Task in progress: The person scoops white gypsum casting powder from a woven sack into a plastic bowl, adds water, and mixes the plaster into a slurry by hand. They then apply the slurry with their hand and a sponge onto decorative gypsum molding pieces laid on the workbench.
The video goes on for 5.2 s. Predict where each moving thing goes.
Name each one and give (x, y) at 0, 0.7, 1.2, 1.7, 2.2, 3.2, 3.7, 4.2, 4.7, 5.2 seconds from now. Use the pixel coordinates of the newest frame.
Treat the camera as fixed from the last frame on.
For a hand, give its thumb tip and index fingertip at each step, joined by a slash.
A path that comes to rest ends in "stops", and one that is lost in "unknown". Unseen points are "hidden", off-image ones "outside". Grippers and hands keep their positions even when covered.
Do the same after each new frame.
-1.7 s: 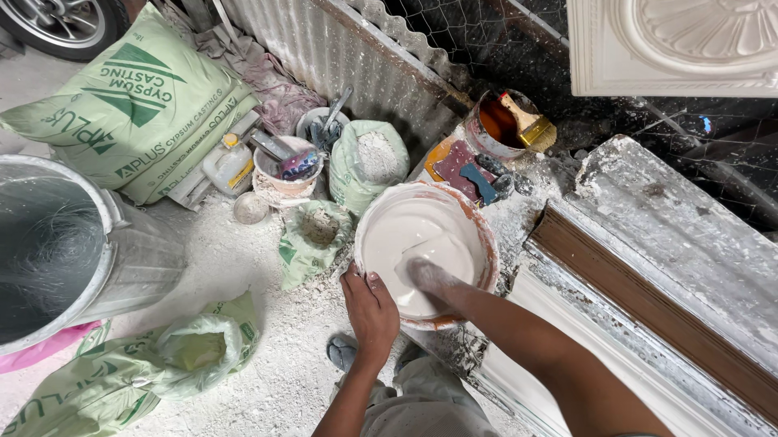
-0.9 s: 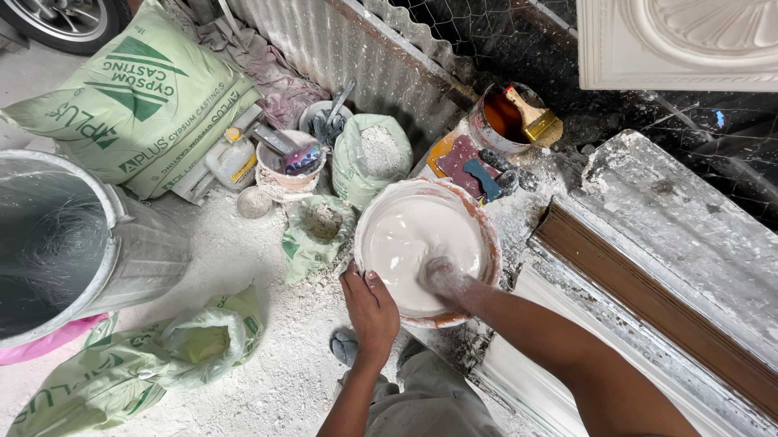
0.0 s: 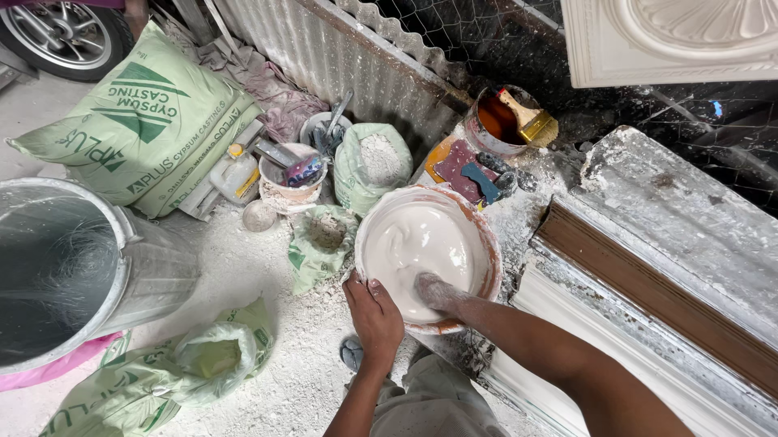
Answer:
left hand: (375, 282)/(360, 266) (379, 277)/(364, 265) (381, 277)/(365, 265) (381, 250)/(348, 234) (378, 253)/(353, 238) stops
right hand: (403, 292)/(405, 283) (435, 299)/(430, 280) (415, 269)/(418, 259) (420, 269)/(427, 268) (417, 305)/(419, 295) (431, 258)/(434, 254) (426, 300)/(425, 295) (438, 286)/(439, 279) (422, 260)/(414, 249) (426, 221)/(423, 228)

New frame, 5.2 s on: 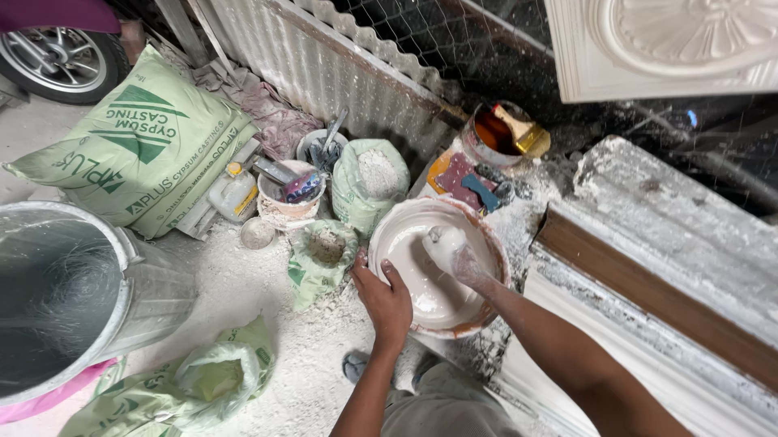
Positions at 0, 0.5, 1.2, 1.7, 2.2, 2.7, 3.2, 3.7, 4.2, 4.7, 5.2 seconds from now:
plaster-coated orange mixing bucket: (438, 266) (436, 265) (416, 264) (429, 272) stops
small rectangular scoop with black handle: hidden hidden hidden (470, 263) (428, 251) (503, 275) (403, 255) (398, 264) (434, 238) (553, 211) (526, 225)
left hand: (387, 264)/(364, 249) (383, 266)/(359, 255) (366, 276)/(337, 262) (456, 319)/(445, 305) (424, 261)/(415, 264) (487, 290)/(466, 276) (401, 277)/(389, 243) (378, 267)/(367, 257) (414, 247)/(404, 230) (536, 210)/(527, 201) (511, 225)/(504, 216)
right hand: (430, 231)/(426, 239) (421, 234)/(422, 243) (429, 233)/(432, 231) (580, 251)/(591, 255) (613, 291)/(624, 299) (593, 290)/(605, 298) (584, 291)/(600, 302) (592, 294)/(607, 306) (622, 321)/(632, 331) (666, 366)/(677, 379) (668, 377)/(677, 387)

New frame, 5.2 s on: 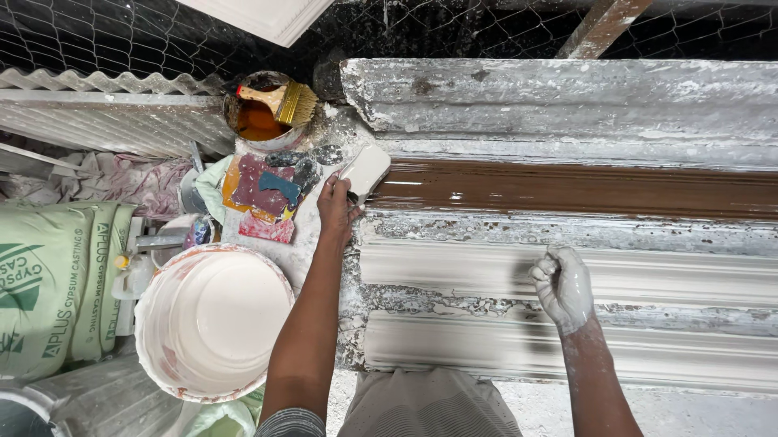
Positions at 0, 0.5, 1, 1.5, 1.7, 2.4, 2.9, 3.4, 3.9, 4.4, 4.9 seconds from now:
small rectangular scoop with black handle: (365, 171) (374, 176) (468, 171) (651, 169) (734, 172) outside outside outside outside outside outside
left hand: (347, 181)/(345, 172) (357, 180)/(350, 170) (450, 171)/(443, 159) (633, 166)/(626, 152) (717, 167)/(710, 152) outside outside outside outside outside outside
right hand: (554, 251)/(562, 258) (570, 254)/(577, 259) (669, 301)/(680, 312) outside outside outside outside outside outside outside outside

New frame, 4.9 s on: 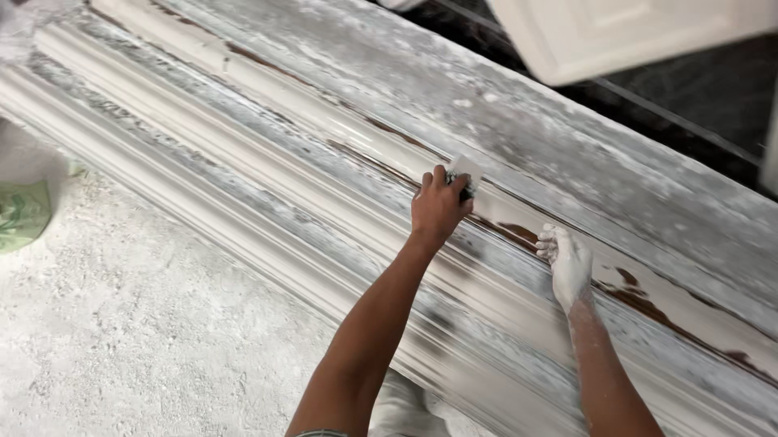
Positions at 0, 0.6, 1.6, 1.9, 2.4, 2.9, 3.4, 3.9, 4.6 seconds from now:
small rectangular scoop with black handle: (463, 176) (248, 49) outside outside (11, 59) outside stops
left hand: (465, 199)/(467, 176) (264, 89)/(256, 60) (120, 36)/(112, 7) (115, 36)/(102, 8) (15, 87)/(25, 104) (167, 32)/(137, 27) (198, 51)/(153, 41) (348, 147)/(314, 133) (562, 256)/(524, 238)
right hand: (561, 230)/(545, 229) (350, 113)/(341, 119) (195, 36)/(191, 48) (189, 27)/(186, 39) outside/(116, 13) (141, 11)/(141, 12) (187, 40)/(184, 35) (343, 125)/(331, 112) (568, 245)/(549, 229)

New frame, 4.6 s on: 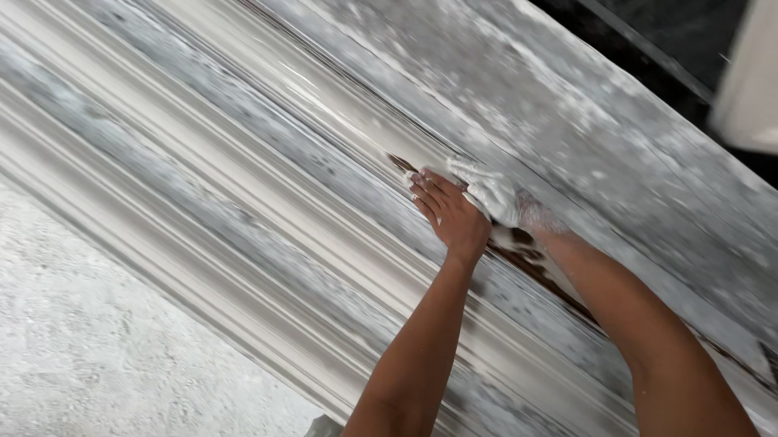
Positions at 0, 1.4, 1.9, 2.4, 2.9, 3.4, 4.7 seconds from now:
left hand: (469, 205)/(427, 178) outside (539, 347)/(552, 319) (316, 184)/(355, 183) (87, 4)/(139, 15) outside outside
right hand: (473, 190)/(457, 169) (755, 387)/(761, 366) (615, 323)/(610, 295) (386, 159)/(380, 129) (182, 10)/outside outside outside

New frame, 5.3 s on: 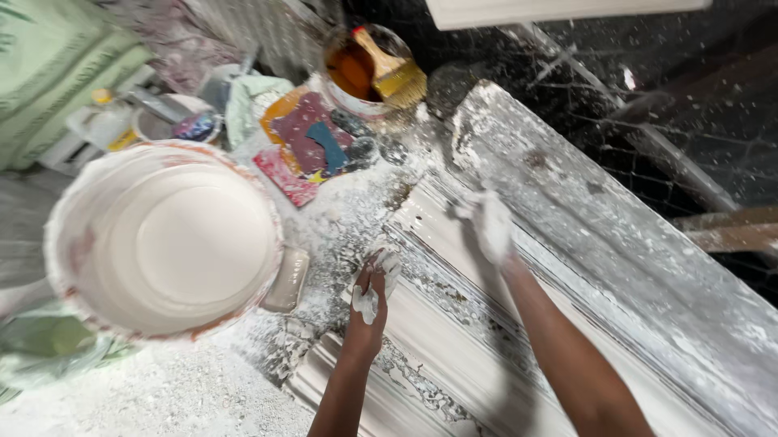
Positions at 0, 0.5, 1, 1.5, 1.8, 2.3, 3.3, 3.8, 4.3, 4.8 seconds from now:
small rectangular scoop with black handle: (287, 280) (276, 255) (322, 264) (182, 212) (205, 227) (229, 217) (434, 194) (411, 192) (430, 202) (531, 273)
left hand: (379, 278)/(378, 261) (254, 271)/(252, 286) (282, 266)/(291, 254) (167, 199)/(145, 178) (215, 240)/(199, 202) (198, 212)/(195, 203) (391, 182)/(398, 172) (381, 185)/(381, 172) (402, 190)/(400, 172) (495, 246)/(499, 229)
right hand: (491, 199)/(474, 203) (588, 283)/(578, 289) (574, 340)/(565, 338) (481, 278)/(471, 277) (459, 265)/(448, 265) (473, 272)/(463, 268) (554, 360)/(549, 356) (568, 372)/(563, 366) (600, 401)/(595, 395) outside

